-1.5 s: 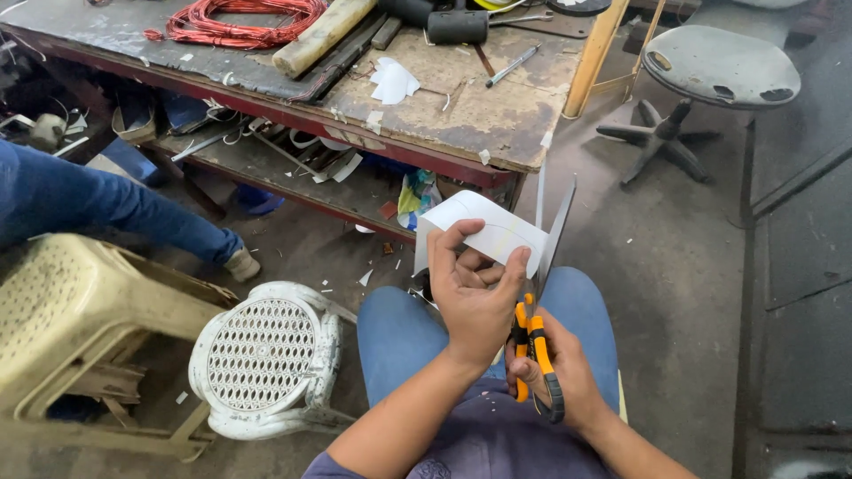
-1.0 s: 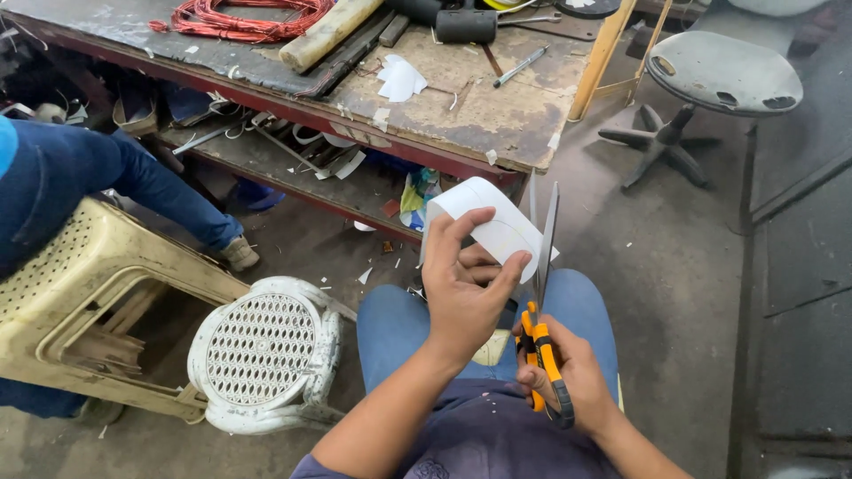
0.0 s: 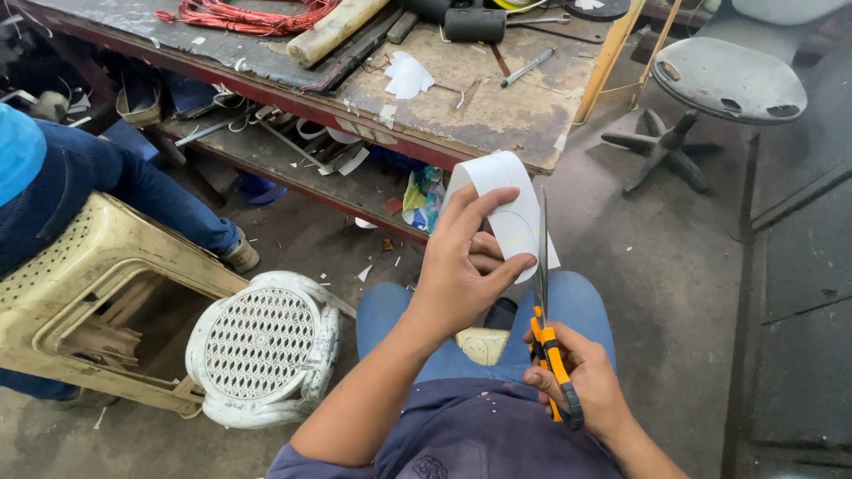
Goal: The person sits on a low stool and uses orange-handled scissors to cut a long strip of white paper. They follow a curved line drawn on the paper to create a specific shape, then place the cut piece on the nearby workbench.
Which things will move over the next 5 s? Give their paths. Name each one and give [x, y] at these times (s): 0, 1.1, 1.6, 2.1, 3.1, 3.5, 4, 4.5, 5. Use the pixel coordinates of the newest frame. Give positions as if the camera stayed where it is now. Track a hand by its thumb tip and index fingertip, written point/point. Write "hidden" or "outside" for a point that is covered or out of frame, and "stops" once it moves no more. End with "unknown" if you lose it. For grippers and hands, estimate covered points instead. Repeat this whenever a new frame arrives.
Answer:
long white paper strip: [503, 193] [512, 182] [529, 177] [527, 173] [545, 187] [539, 188] [552, 197] [561, 202] [567, 214]
left hand: [531, 256]/[518, 200] [540, 264]/[532, 201] [546, 261]/[544, 192] [534, 263]/[536, 183] [522, 266]/[548, 163] [520, 241]/[500, 204] [523, 255]/[528, 204] [528, 266]/[535, 212] [525, 264]/[524, 231]
right hand: [518, 369]/[523, 347] [526, 373]/[531, 344] [529, 367]/[536, 344] [524, 368]/[532, 344] [521, 373]/[534, 349] [518, 371]/[530, 347] [527, 390]/[529, 350] [530, 376]/[531, 348] [525, 380]/[531, 352]

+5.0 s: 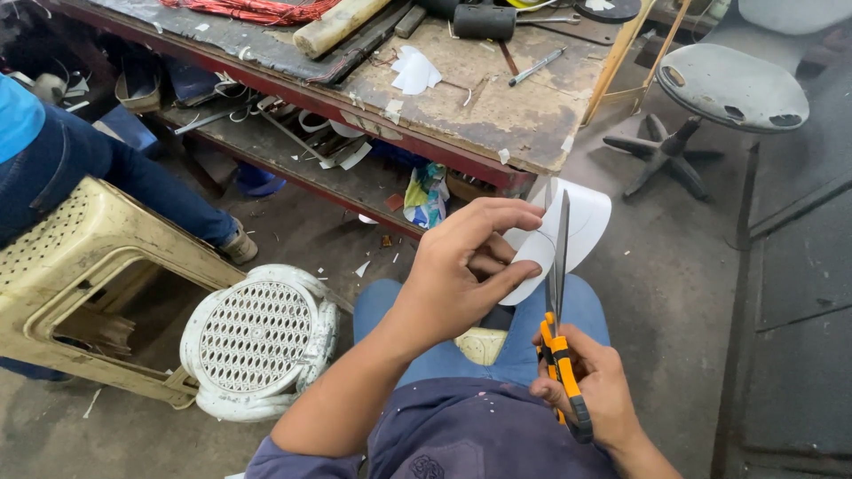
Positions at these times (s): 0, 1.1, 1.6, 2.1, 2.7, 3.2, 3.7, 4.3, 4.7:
orange-handled scissors: [554, 322] [547, 325] [545, 327] [545, 327] [536, 333] [536, 335] [553, 362] [682, 294] [671, 299]
long white paper strip: [579, 216] [567, 230] [568, 242] [577, 254] [550, 258] [572, 274] [541, 204] [585, 308] [577, 317]
half-round white paper cutout: hidden hidden hidden hidden [471, 270] [474, 277] [464, 259] [548, 335] [438, 88]
left hand: [534, 265]/[535, 231] [522, 263]/[523, 241] [511, 255]/[518, 241] [500, 240]/[519, 235] [497, 253]/[543, 239] [504, 262]/[558, 223] [495, 236]/[518, 160] [564, 325]/[596, 238] [440, 64]/[442, 58]
right hand: [527, 382]/[534, 353] [522, 383]/[530, 355] [525, 386]/[532, 356] [521, 386]/[535, 357] [514, 388]/[525, 365] [514, 406]/[525, 363] [558, 444]/[531, 383] [601, 333]/[614, 296] [595, 326]/[611, 298]

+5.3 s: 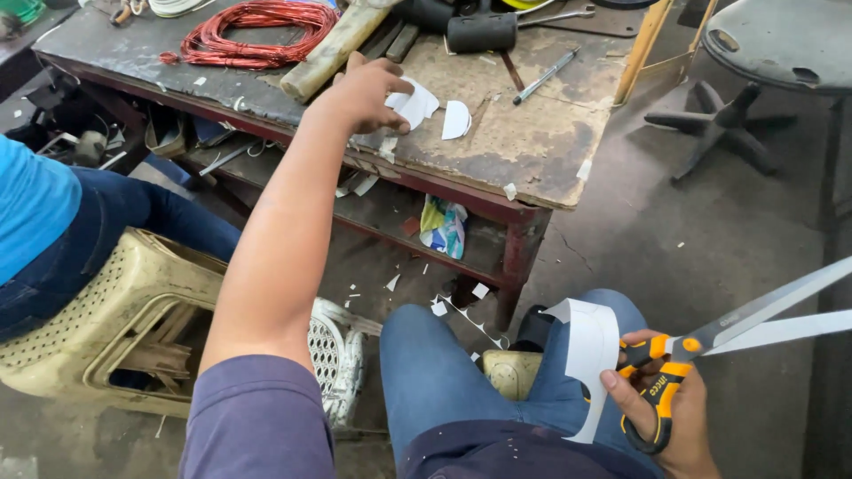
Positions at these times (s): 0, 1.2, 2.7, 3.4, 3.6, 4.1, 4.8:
orange-handled scissors: [686, 347] [657, 358] [633, 367] [622, 369] [630, 366] stops
long white paper strip: [591, 343] [566, 377] [551, 385] [545, 386] [552, 382] stops
small white paper piece: [414, 102] [414, 102] [414, 102] [419, 101] [432, 99] [459, 130] [457, 122]
left hand: [403, 130]/[413, 94] [430, 152]/[416, 116] [445, 132]/[455, 129] [428, 129]/[411, 94] [425, 105]/[413, 87] [458, 133]/[480, 125] [384, 84]/[406, 76]
right hand: [605, 374]/[622, 344] [585, 389]/[598, 354] [569, 398]/[580, 364] stops

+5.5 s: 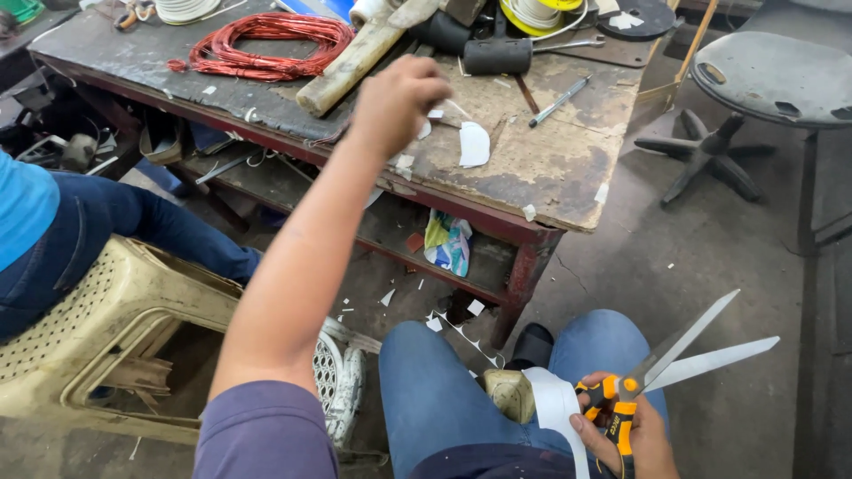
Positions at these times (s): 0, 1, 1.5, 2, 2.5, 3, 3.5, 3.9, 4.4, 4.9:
orange-handled scissors: [630, 386] [630, 386] [629, 389] [615, 387] [622, 389] [678, 362] [657, 381] [627, 394] [614, 462] [602, 442]
long white paper strip: [555, 403] [553, 400] [555, 403] [544, 405] [551, 405] [577, 385] [571, 405] [553, 389] [545, 361] [539, 381]
small white paper piece: [449, 106] [473, 143] [473, 143] hidden hidden hidden hidden hidden hidden hidden
small white paper piece: hidden [437, 137] [462, 105] [473, 142] [473, 142] hidden hidden hidden hidden hidden
small white paper piece: hidden hidden hidden [424, 142] [463, 102] [464, 147] stops
left hand: [446, 93]/[451, 99] [435, 138]/[430, 129] [452, 110]/[455, 111] [430, 153]/[426, 130] [456, 116]/[468, 89] [447, 218]/[450, 211] [547, 414]/[590, 433] [576, 426]/[579, 390] [556, 383]/[544, 367] [572, 398]/[562, 374]
right hand: [574, 416]/[582, 387] [575, 416]/[582, 388] [571, 419]/[584, 390] [562, 416]/[572, 391] [570, 419]/[576, 392] [598, 395]/[615, 356] [604, 440]/[600, 398] [605, 443]/[596, 391] outside/[583, 450] outside/[566, 437]

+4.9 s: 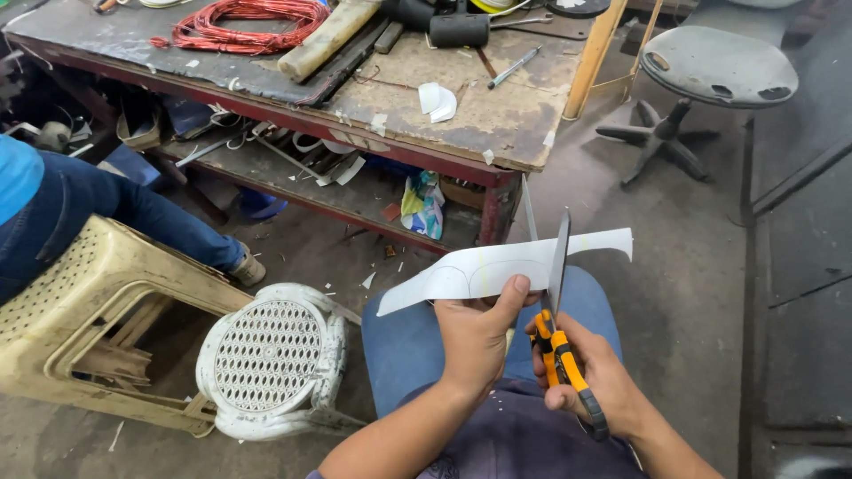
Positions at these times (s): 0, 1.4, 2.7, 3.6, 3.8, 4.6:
long white paper strip: [495, 267] [488, 259] [493, 248] [500, 231] [504, 228] [506, 199]
left hand: [521, 275]/[514, 263] [518, 272]/[509, 260] [519, 268]/[517, 272] [520, 263]/[521, 267] [522, 261]/[520, 272] [515, 257]/[500, 220]
right hand: [553, 394]/[525, 334] [532, 373]/[525, 346] [528, 376]/[527, 350] [535, 385]/[537, 352] [536, 382]/[538, 352] [531, 380]/[536, 355]

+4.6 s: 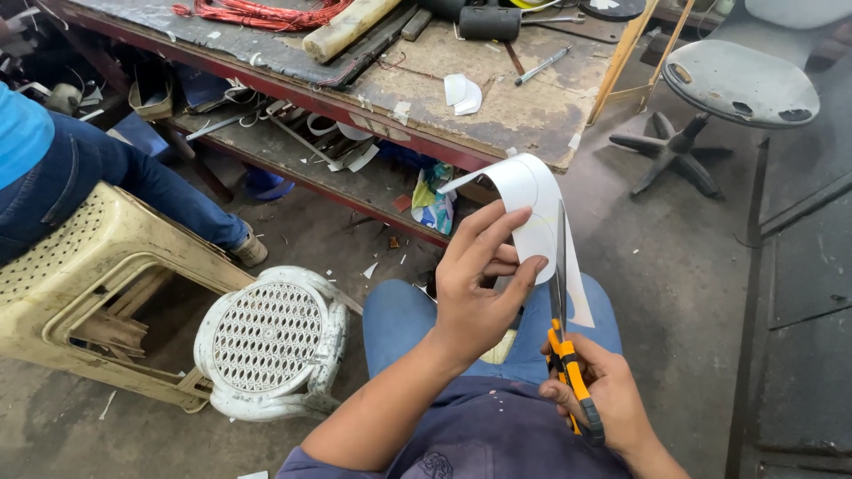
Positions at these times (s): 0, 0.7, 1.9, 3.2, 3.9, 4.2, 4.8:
long white paper strip: [532, 197] [538, 189] [566, 193] [579, 224] [574, 241] [585, 252] [612, 257]
left hand: [536, 257]/[525, 217] [542, 259]/[533, 209] [543, 268]/[534, 237] [533, 290]/[550, 253] [500, 289]/[534, 258] [497, 271]/[533, 254] [503, 259]/[531, 220]

